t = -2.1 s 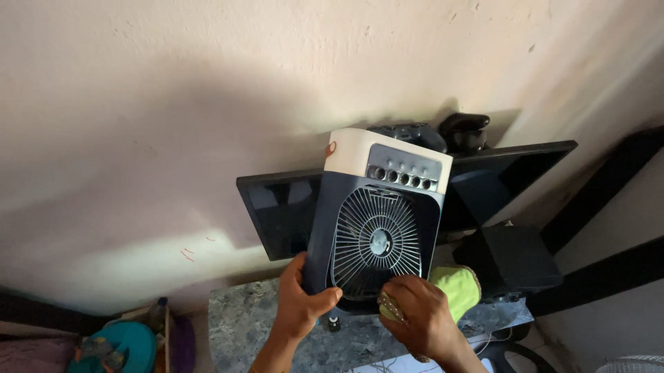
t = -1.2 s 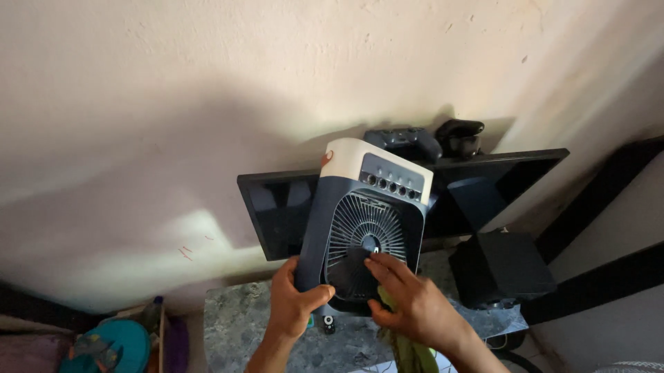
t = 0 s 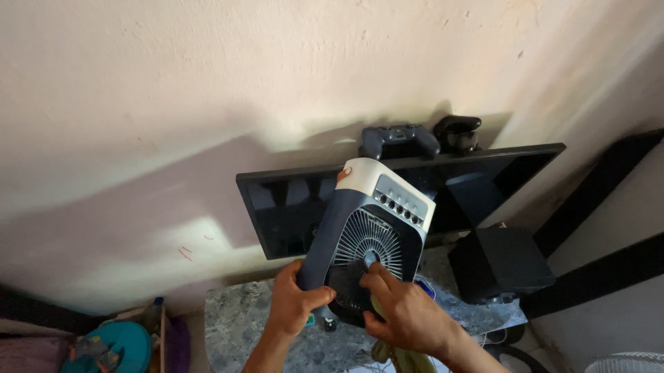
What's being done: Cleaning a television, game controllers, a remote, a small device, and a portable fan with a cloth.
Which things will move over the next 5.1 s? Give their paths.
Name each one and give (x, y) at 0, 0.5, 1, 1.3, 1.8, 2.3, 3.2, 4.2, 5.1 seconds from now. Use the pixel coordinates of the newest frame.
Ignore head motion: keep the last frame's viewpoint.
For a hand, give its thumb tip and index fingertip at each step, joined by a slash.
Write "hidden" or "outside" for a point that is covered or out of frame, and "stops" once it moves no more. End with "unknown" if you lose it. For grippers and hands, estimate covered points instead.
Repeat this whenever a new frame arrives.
navy and white portable fan: (366, 242) (365, 241) (373, 246) (369, 243) (367, 240) (369, 241) (372, 246) (362, 253) (358, 285)
green cloth with patterned trim: (403, 354) (405, 360) (416, 342) (410, 327) (405, 324) (400, 341) (408, 337) (400, 339) (421, 349)
left hand: (331, 292)/(324, 276) (329, 290)/(323, 280) (326, 298)/(322, 270) (320, 300)/(315, 267) (323, 302)/(313, 269) (312, 291)/(313, 257) (385, 311)/(369, 227) (376, 308)/(361, 241) (380, 330)/(360, 257)
right hand: (370, 318)/(366, 281) (369, 312)/(371, 287) (376, 313)/(375, 258) (386, 263)/(393, 226) (391, 257)/(410, 230) (398, 278)/(397, 256) (401, 273)/(401, 262) (392, 274)/(394, 265) (399, 292)/(396, 300)

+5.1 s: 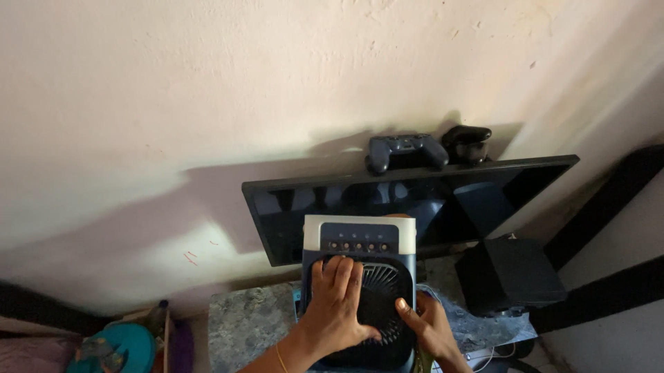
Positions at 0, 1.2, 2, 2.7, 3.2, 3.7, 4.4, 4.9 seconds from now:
navy and white portable fan: (358, 292) (347, 315) (358, 303) (353, 264) (360, 261) (354, 255) (355, 254) (350, 258)
green cloth with patterned trim: (421, 361) hidden (424, 369) (430, 311) (406, 313) (422, 320) (408, 306) (390, 304)
left hand: (378, 341)/(360, 266) (356, 350)/(343, 296) (335, 285)/(296, 240) (325, 291)/(313, 251) (341, 290)/(326, 256) (340, 286)/(326, 256) (346, 299)/(321, 257) (345, 305)/(320, 264)
right hand: (400, 301)/(397, 308) (390, 323)/(383, 332) (396, 315)/(393, 311) (461, 240)/(470, 243) (344, 302)/(339, 279) (374, 271)/(380, 247) (397, 261)/(407, 232) (394, 262)/(404, 232)

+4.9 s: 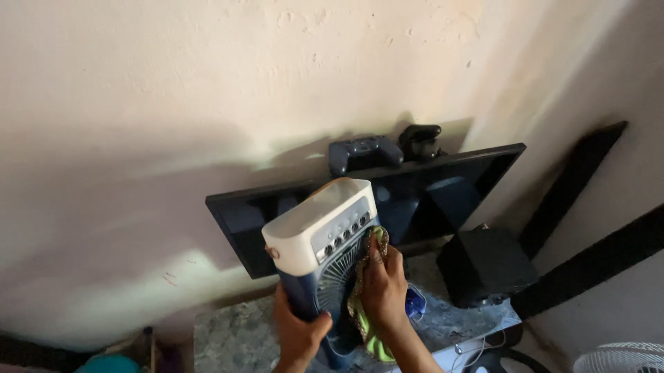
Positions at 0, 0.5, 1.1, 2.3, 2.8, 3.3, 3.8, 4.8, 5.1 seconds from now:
navy and white portable fan: (328, 265) (329, 265) (303, 290) (322, 277) (341, 275) (337, 290) (335, 294) (355, 305) (346, 306)
green cloth with patterned trim: (367, 307) (345, 326) (305, 372) (349, 366) outside (429, 365) (414, 358) (399, 345) (384, 322)
left hand: (325, 312)/(298, 273) (313, 314)/(294, 283) (277, 331)/(267, 289) (310, 319)/(286, 279) (321, 310)/(304, 273) (316, 318)/(303, 282) (307, 320)/(299, 283) (344, 313)/(320, 298) (339, 333)/(319, 300)
right hand: (369, 265)/(375, 235) (345, 316)/(350, 287) (311, 347)/(300, 309) (343, 317)/(350, 311) (329, 354)/(329, 346) (381, 319)/(386, 299) (395, 321)/(391, 305) (339, 303)/(332, 281) (393, 252)/(396, 235)

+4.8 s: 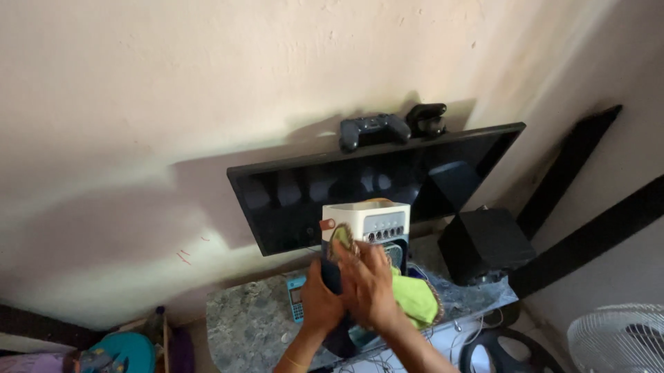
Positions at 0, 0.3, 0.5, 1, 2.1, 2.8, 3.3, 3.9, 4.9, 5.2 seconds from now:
navy and white portable fan: (363, 269) (355, 269) (350, 264) (342, 259) (346, 229) (349, 227) (339, 235) (356, 259) (347, 272) (338, 271)
green cloth with patterned trim: (407, 294) (390, 282) (386, 294) (395, 322) (397, 284) (369, 334) (372, 330) (387, 282) (421, 315) (408, 310)
left hand: (353, 276)/(330, 265) (350, 293)/(330, 265) (340, 292)/(323, 262) (324, 287)/(306, 251) (333, 277)/(308, 241) (336, 267)/(313, 231) (322, 278)/(301, 237) (328, 291)/(313, 246) (307, 290)/(304, 246) (307, 268)/(303, 255)
right hand: (350, 263)/(343, 242) (397, 220)/(399, 204) (402, 233)/(398, 233) (388, 274)/(381, 268) (398, 267)/(404, 237) (355, 310)/(341, 286) (365, 309)/(350, 294) (379, 253)/(388, 239) (395, 291)/(399, 250) (381, 289)/(390, 250)

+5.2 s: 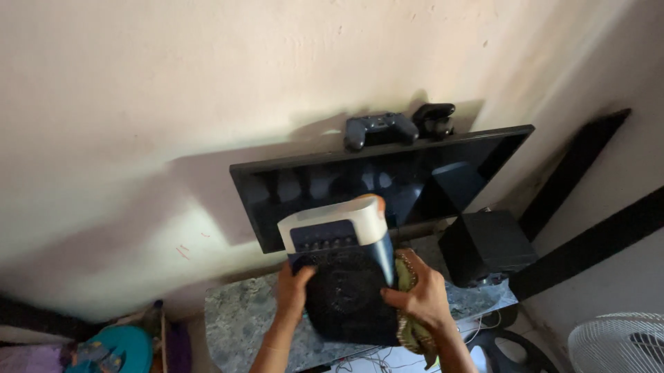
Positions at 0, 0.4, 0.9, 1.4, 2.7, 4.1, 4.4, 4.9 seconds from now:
navy and white portable fan: (342, 271) (340, 254) (344, 256) (335, 268) (334, 277) (354, 245) (359, 255) (344, 253)
green cloth with patterned trim: (413, 315) (405, 301) (402, 307) (398, 307) (396, 306) (423, 304) (393, 297) (377, 278)
left hand: (311, 267)/(307, 253) (355, 266)/(313, 236) (349, 216)/(327, 228) (293, 219)/(282, 232) (288, 239)/(283, 250) (321, 298)/(315, 271) (328, 301)/(321, 279) (323, 305)/(312, 288)
right hand: (386, 292)/(396, 253) (361, 287)/(391, 248) (352, 296)/(384, 258) (392, 269)/(398, 249) (383, 263)/(392, 251) (419, 260)/(423, 235) (361, 255)/(363, 227) (359, 260)/(344, 245)

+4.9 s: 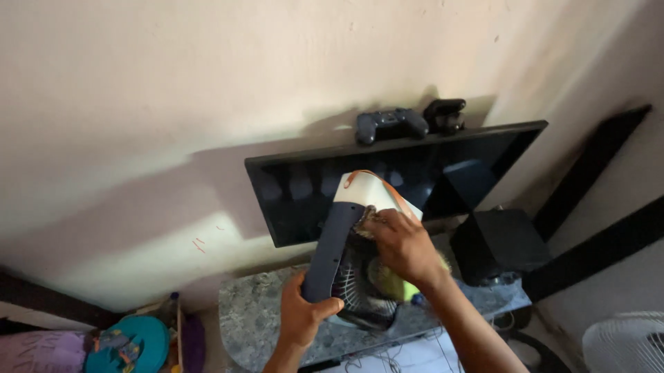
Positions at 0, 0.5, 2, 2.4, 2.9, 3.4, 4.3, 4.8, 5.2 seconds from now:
navy and white portable fan: (359, 251) (352, 249) (345, 253) (346, 249) (328, 231) (341, 230) (337, 219) (342, 213) (340, 210)
green cloth with patterned trim: (392, 276) (383, 294) (386, 301) (382, 287) (381, 344) (392, 299) (406, 307) (439, 317) (437, 297)
left hand: (338, 302)/(327, 285) (335, 300)/(321, 279) (339, 301)/(319, 281) (337, 301)/(312, 273) (320, 290)/(298, 268) (326, 289)/(304, 259) (321, 284)/(298, 251) (322, 284)/(296, 246) (325, 280)/(302, 247)
right hand: (374, 257)/(360, 243) (365, 264)/(346, 245) (376, 245)/(371, 234) (372, 241)/(369, 231) (369, 278)/(375, 271) (386, 240)/(384, 236) (399, 273)/(392, 263) (405, 277)/(384, 270) (386, 272)/(376, 261)

